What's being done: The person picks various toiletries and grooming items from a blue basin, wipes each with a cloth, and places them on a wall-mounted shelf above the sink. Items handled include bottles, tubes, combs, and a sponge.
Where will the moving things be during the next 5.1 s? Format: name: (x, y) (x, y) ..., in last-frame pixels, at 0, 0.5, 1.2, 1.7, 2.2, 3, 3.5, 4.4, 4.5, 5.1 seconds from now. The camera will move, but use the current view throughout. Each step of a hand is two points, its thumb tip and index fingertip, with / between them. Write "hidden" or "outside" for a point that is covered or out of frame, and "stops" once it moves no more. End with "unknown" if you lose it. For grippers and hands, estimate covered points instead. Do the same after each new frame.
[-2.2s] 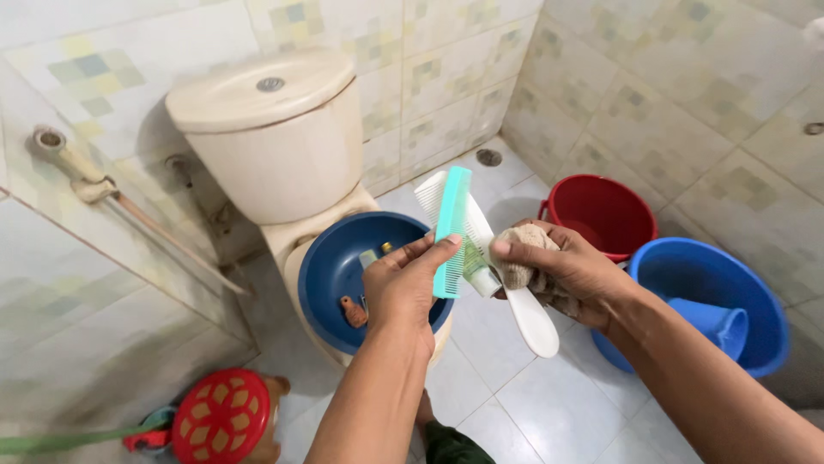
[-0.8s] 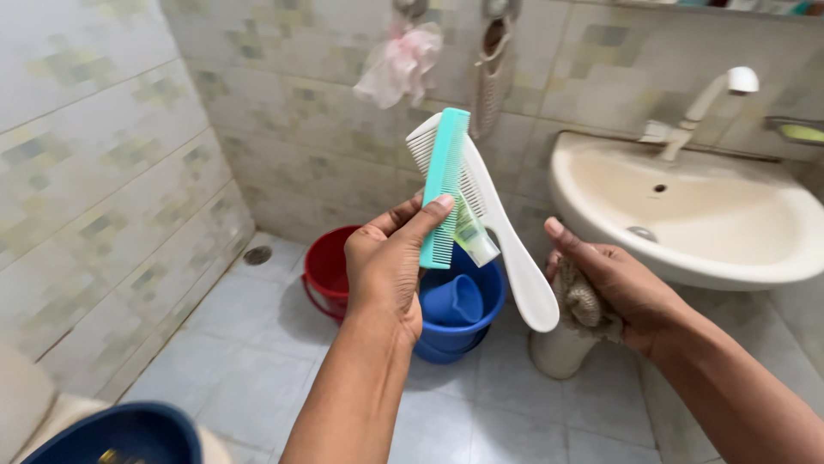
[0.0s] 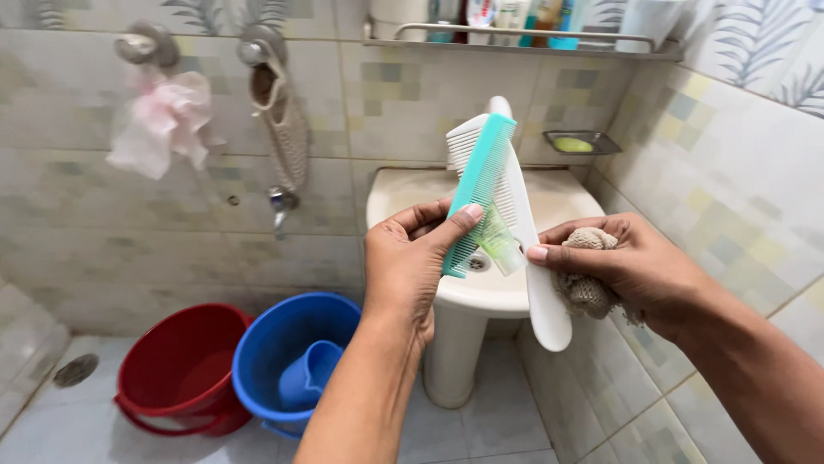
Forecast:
teal comb: (478, 193) (542, 112) (596, 0) outside outside outside (577, 1) outside outside outside
white comb with handle: (518, 226) (663, 94) outside outside outside outside stops
small translucent green tube: (498, 242) (570, 146) (618, 33) (626, 16) (627, 16) (614, 34) (604, 24) (548, 13) stops
beige mesh cloth: (590, 272) (692, 177) outside outside outside (666, 33) (646, 29) (572, 24) (571, 24) outside
left hand: (476, 209)/(464, 206) (542, 124)/(533, 121) (594, 17)/(590, 17) outside/(600, 1) outside/(602, 0) (596, 8)/(593, 9) (573, 17)/(568, 17) outside outside outside
right hand: (541, 252)/(532, 257) (662, 140)/(658, 147) outside outside outside (620, 31)/(630, 45) (613, 25)/(618, 31) (551, 21)/(560, 22) (549, 20)/(559, 23) outside

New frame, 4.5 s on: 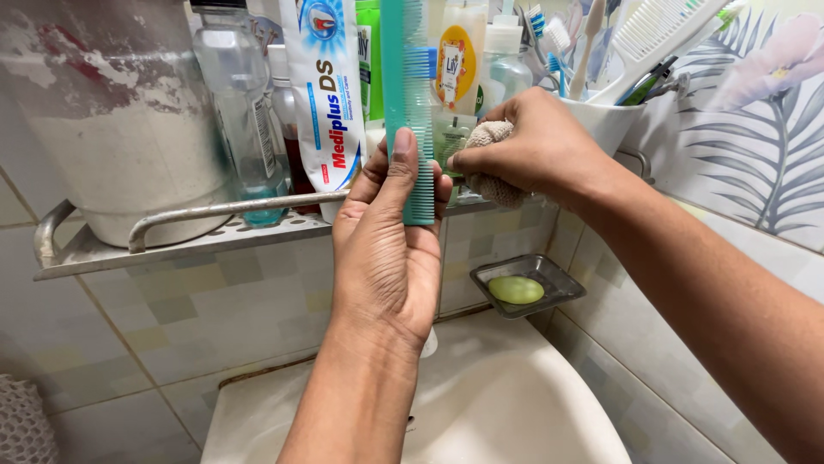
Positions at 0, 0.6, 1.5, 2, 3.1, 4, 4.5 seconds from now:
teal comb: (411, 106) (474, 93) (674, 11) (642, 50) (605, 82) (605, 82) hidden
beige mesh cloth: (494, 162) (595, 98) (711, 37) (687, 73) (652, 115) (643, 463) outside
left hand: (402, 145)/(402, 143) (459, 133)/(457, 133) (527, 161)/(526, 146) (507, 162)/(508, 150) (503, 174)/(504, 159) (506, 450)/(502, 405) unknown
right hand: (458, 160)/(472, 157) (525, 75)/(538, 84) outside (671, 33)/(675, 38) (617, 93)/(628, 97) (638, 355)/(594, 381) outside

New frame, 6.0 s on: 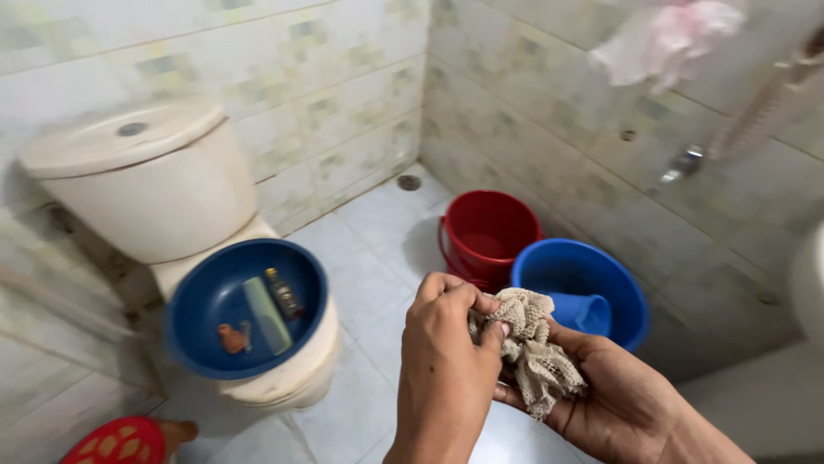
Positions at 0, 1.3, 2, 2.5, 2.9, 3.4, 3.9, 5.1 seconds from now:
beige mesh cloth: (530, 348) (267, 289) (274, 317) (271, 326) (275, 323) (280, 319) (281, 272) (555, 268)
large pale yellow-green comb: (266, 314) (266, 314) (266, 314) (271, 312) (264, 311) (263, 318) (259, 266) (522, 206)
terracotta foot scrubber: (232, 338) (232, 338) (228, 328) (230, 332) (231, 335) (232, 338) (226, 298) (442, 169)
left hand: (501, 327)/(487, 306) (226, 313)/(232, 310) (228, 328)/(228, 330) (239, 329)/(226, 325) (242, 328)/(234, 326) (226, 325)/(222, 321) (218, 279)/(209, 280) (411, 168)/(422, 173)
right hand: (550, 316)/(504, 316) (241, 271)/(255, 284) (258, 315)/(279, 303) (265, 329)/(282, 311) (262, 328)/(278, 307) (265, 319)/(278, 307) (261, 267)/(276, 269) (534, 227)/(538, 236)

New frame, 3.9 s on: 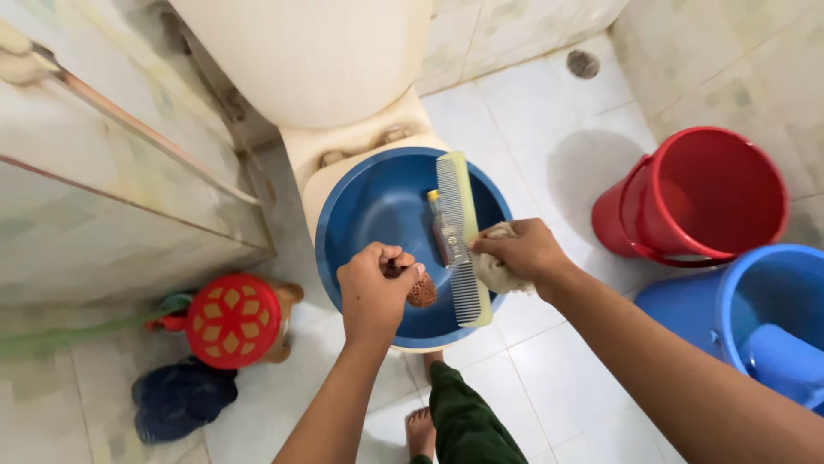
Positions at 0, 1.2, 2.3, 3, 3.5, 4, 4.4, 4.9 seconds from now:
beige mesh cloth: (497, 262) outside hidden hidden hidden hidden hidden hidden
large pale yellow-green comb: (463, 240) outside hidden hidden hidden hidden hidden hidden
terracotta foot scrubber: (416, 285) outside hidden hidden hidden hidden hidden hidden
left hand: (418, 265)/(402, 259) outside unknown
right hand: (470, 247)/(482, 246) outside unknown

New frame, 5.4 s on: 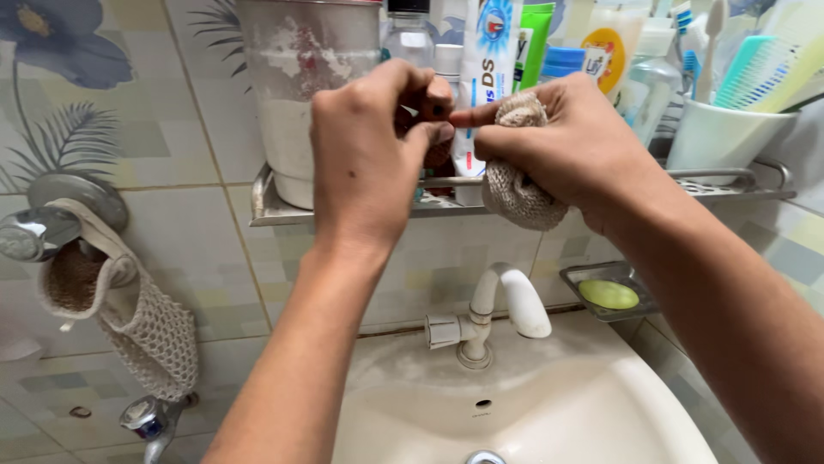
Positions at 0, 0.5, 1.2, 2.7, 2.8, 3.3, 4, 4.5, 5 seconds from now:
beige mesh cloth: (521, 165) (513, 186) (509, 214) outside hidden hidden hidden hidden hidden
terracotta foot scrubber: (427, 113) (431, 134) (430, 149) (481, 278) (481, 278) (481, 278) hidden hidden hidden
left hand: (442, 118)/(433, 84) (443, 146)/(433, 120) (441, 170)/(428, 136) unknown
right hand: (480, 140)/(459, 125) (471, 163)/(460, 153) (473, 192)/(454, 174) outside unknown

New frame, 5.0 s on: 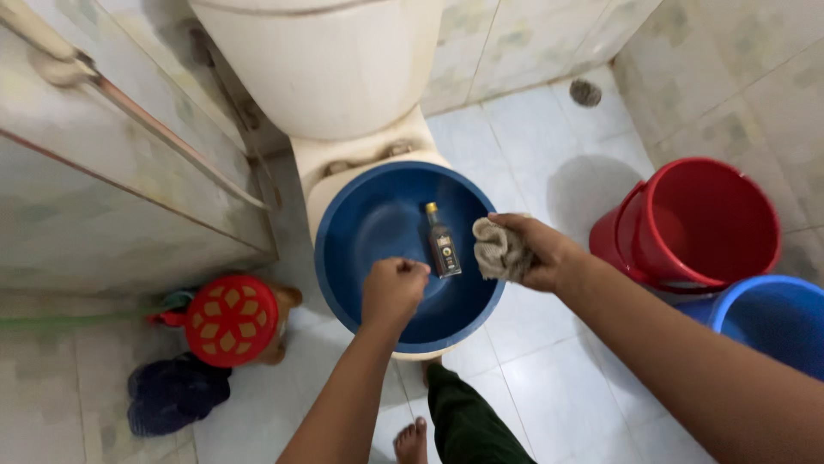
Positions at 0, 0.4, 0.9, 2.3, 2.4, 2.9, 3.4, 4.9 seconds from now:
beige mesh cloth: (500, 249) (453, 240) (439, 253) (422, 267) (425, 274) (424, 275) (478, 244) hidden
small glass bottle with yellow cap: (442, 241) (442, 241) (418, 246) (371, 237) (377, 237) (375, 239) (419, 224) outside
metal nail clipper: (380, 275) (380, 275) (380, 275) hidden hidden (405, 253) (455, 231) hidden
left hand: (423, 266)/(425, 274) (412, 247)/(407, 248) (414, 249)/(417, 244) (377, 237)/(373, 231) (383, 237)/(379, 230) (385, 237)/(387, 235) (439, 231)/(438, 233) outside
right hand: (489, 212)/(486, 226) (447, 222)/(448, 227) (429, 245)/(430, 242) (393, 253)/(412, 261) (401, 268)/(418, 264) (402, 267)/(420, 263) (458, 235)/(457, 243) unknown

